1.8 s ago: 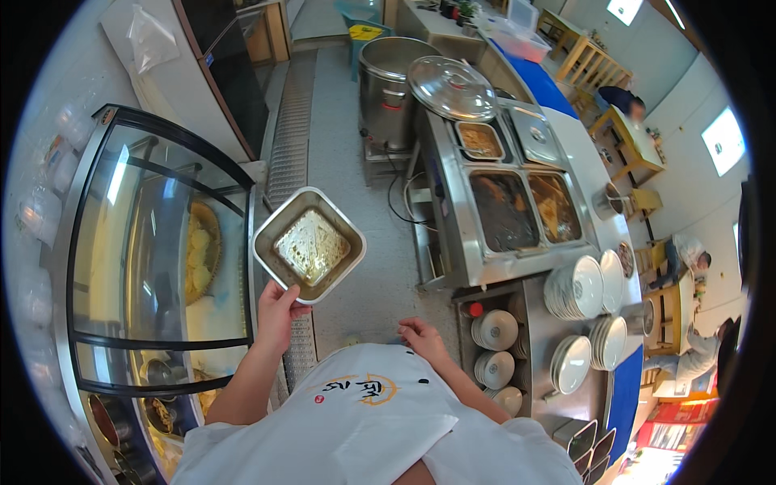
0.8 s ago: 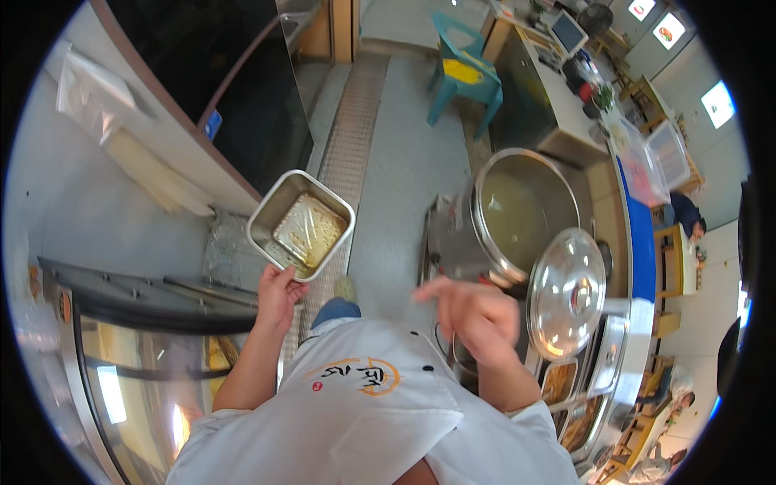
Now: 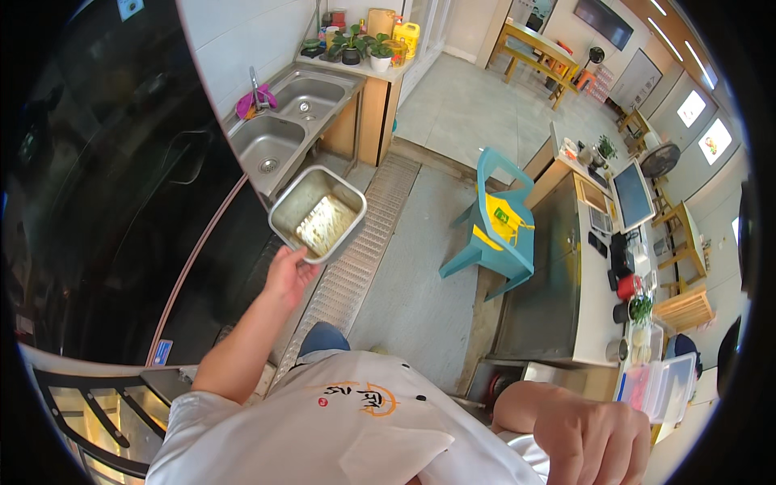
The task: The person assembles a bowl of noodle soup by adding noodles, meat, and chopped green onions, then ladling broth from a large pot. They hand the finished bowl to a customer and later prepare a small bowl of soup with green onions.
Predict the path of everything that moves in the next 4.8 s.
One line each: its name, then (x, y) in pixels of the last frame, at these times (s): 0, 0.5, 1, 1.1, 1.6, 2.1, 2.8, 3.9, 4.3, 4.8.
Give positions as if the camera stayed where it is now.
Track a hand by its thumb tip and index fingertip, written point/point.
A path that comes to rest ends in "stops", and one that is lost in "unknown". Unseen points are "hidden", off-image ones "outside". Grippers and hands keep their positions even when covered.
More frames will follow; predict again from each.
square steel food pan: (318, 215) (272, 97) hidden hidden hidden hidden (333, 153) hidden hidden hidden
dark glass cabinet door: (109, 194) (109, 194) (109, 194) (109, 194) (109, 194) (109, 194) (109, 194) (520, 224) (535, 257) (584, 257)
small white bowl: hidden hidden hidden hidden hidden hidden hidden (125, 151) (132, 97) (525, 299)
left hand: (303, 251)/(302, 251) (275, 133)/(272, 134) (342, 131)/(339, 130) (351, 131)/(347, 130) (397, 202)/(392, 202) (438, 326)/(432, 327) (419, 378)/(424, 376) (417, 300)/(417, 317) (416, 307)/(419, 324) (474, 296)/(466, 308)
right hand: outside (457, 179)/(450, 188) (398, 296)/(391, 300) (395, 291)/(387, 295) (343, 407)/(338, 404) (295, 397)/(296, 393) (311, 166)/(312, 159) (139, 161)/(136, 163) (142, 114)/(140, 108) (515, 275)/(522, 286)

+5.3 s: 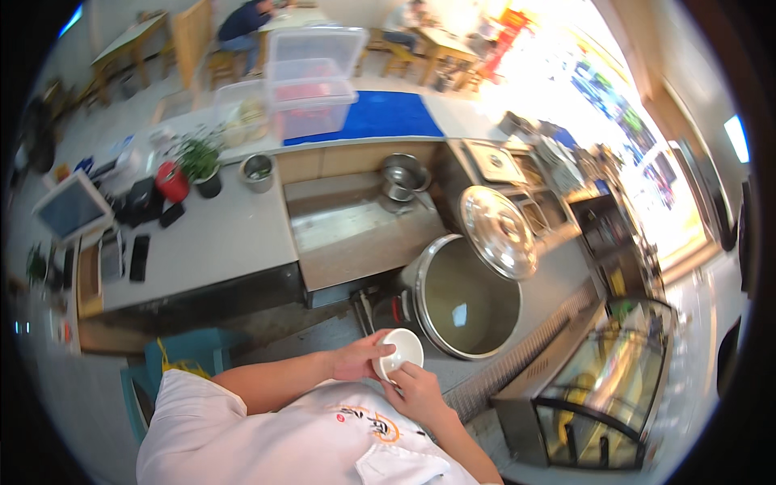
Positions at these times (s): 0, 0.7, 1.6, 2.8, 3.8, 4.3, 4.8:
small white bowl: (398, 355) (224, 199) (233, 177) (272, 193) (438, 270) (472, 288) (483, 300)
small metal spoon: hidden (260, 166) (257, 142) (272, 146) hidden hidden hidden
long steel ladle: (412, 196) (412, 196) (412, 196) (400, 183) (477, 333) (487, 352) (504, 353)
left hand: (391, 343)/(402, 336) (202, 192)/(223, 191) (212, 169)/(232, 173) (257, 170)/(280, 184) (430, 255)/(438, 265) (465, 282)/(466, 283) (479, 293)/(478, 296)
right hand: (385, 383)/(391, 379) (258, 166)/(265, 165) (266, 139)/(263, 140) (392, 188)/(392, 191) (485, 371)/(486, 374) (497, 390)/(497, 398) (509, 398)/(506, 401)

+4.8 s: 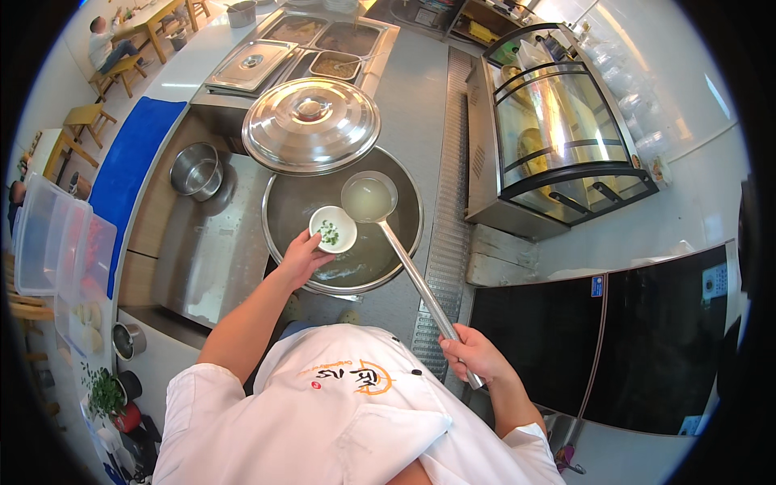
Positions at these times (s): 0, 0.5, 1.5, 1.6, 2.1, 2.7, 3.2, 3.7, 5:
small white bowl: (332, 230) (335, 220) (323, 217) (321, 217) (291, 222) (153, 184) (116, 153) (113, 152) (120, 147)
long steel ladle: (406, 261) (391, 265) (387, 257) (383, 256) (412, 249) (383, 237) (356, 227) (397, 148) (190, 177)
left hand: (319, 233)/(326, 229) (316, 222)/(325, 219) (295, 227)/(309, 223) (295, 228)/(308, 223) (262, 239)/(275, 231) (126, 196)/(135, 187) (101, 158)/(107, 152) (101, 153)/(105, 149) (201, 282)/(203, 288)
right hand: (441, 343)/(441, 345) (421, 358)/(423, 358) (434, 369)/(443, 358) (435, 368)/(443, 356) (437, 336)/(444, 331) (388, 307)/(393, 304) (333, 277)/(339, 276) (321, 269)/(326, 272) (178, 190)/(182, 195)

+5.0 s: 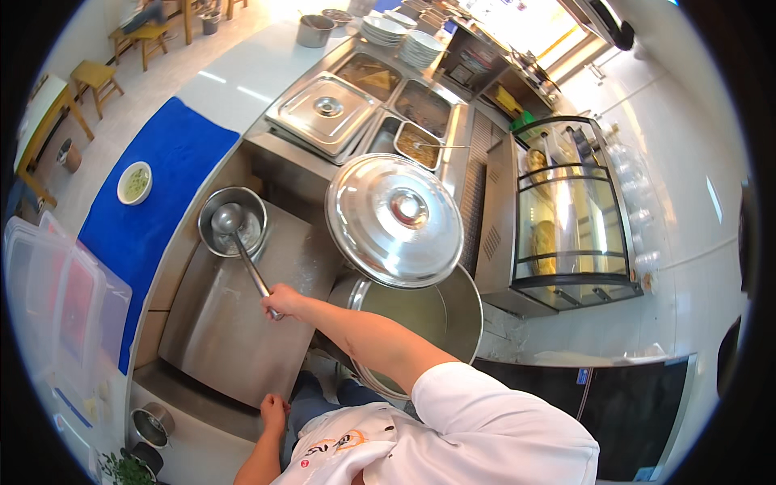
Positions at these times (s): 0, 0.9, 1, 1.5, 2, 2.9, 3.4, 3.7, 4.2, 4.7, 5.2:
large round steel pot lid: (395, 219) (401, 248) (410, 270) (416, 305) (435, 295) (397, 294) (397, 294) (397, 294) (397, 294) hidden hidden
left hand: (278, 394)/(281, 401) (318, 462)/(314, 463) (323, 456)/(319, 456) (347, 472)/(344, 469) outside (339, 480)/(336, 478) (453, 426)/(446, 425) (508, 369)/(502, 365) (547, 262)/(541, 259) (516, 196)/(514, 196) (495, 145)/(493, 145)
right hand: (263, 303)/(266, 308) (439, 265)/(438, 243) (450, 298)/(449, 274) (456, 345)/(455, 324) (459, 372)/(463, 349) (481, 422)/(479, 420) (510, 403)/(508, 406) (519, 373)/(517, 376) (545, 304)/(542, 307) (545, 239)/(544, 242) (537, 147)/(535, 149)

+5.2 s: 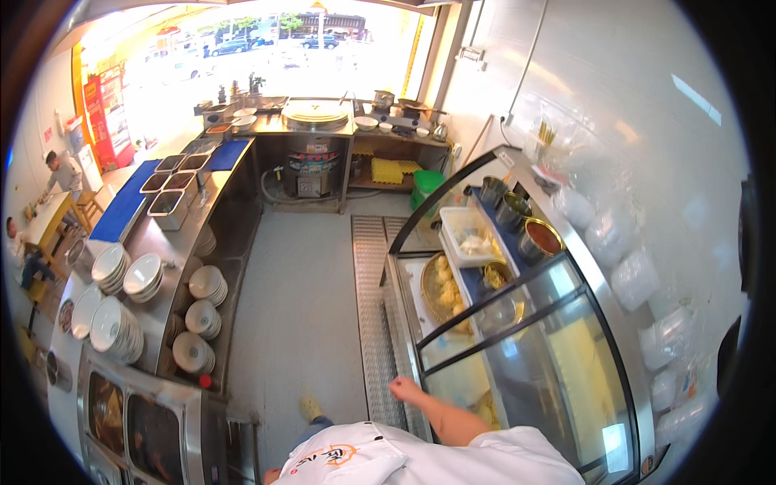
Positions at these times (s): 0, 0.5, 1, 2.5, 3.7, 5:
left hand: (280, 471)/(279, 470) (241, 311)/(242, 311) (234, 254)/(233, 256) (174, 180)/(175, 182) (168, 173)/(171, 178) (169, 206)/(166, 208)
right hand: (389, 386)/(389, 390) (374, 356)/(376, 361) (340, 207)/(340, 210) (269, 144)/(271, 147) (240, 150)/(242, 153) (236, 160)/(238, 162)

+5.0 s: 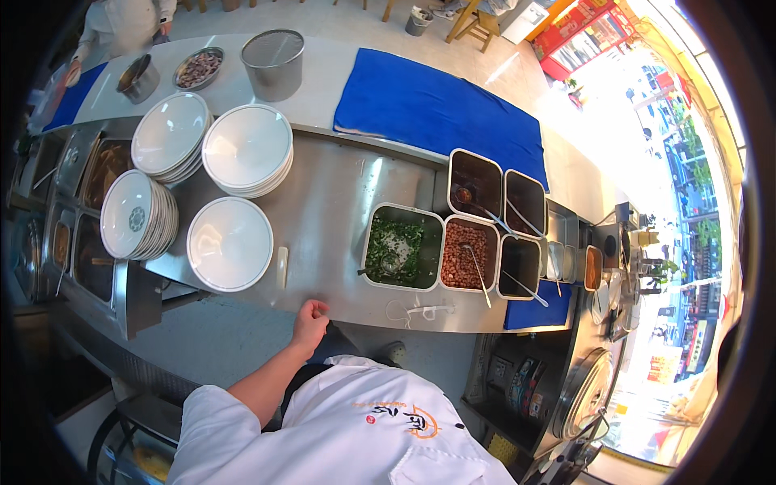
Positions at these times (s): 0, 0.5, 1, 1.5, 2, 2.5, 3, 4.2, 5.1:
left hand: (326, 320)/(326, 310) (337, 291)/(341, 279) (381, 317)/(383, 314) (403, 329)/(402, 330) (454, 373)/(454, 375) (472, 410)/(472, 411) (468, 414)/(467, 414) (373, 467)/(373, 466) outside
right hand: (444, 410)/(444, 409) (428, 407)/(425, 409) (424, 413)/(420, 414) (415, 422)/(410, 422) (434, 441)/(429, 442) (436, 466)/(433, 465) (356, 463)/(355, 462) outside outside

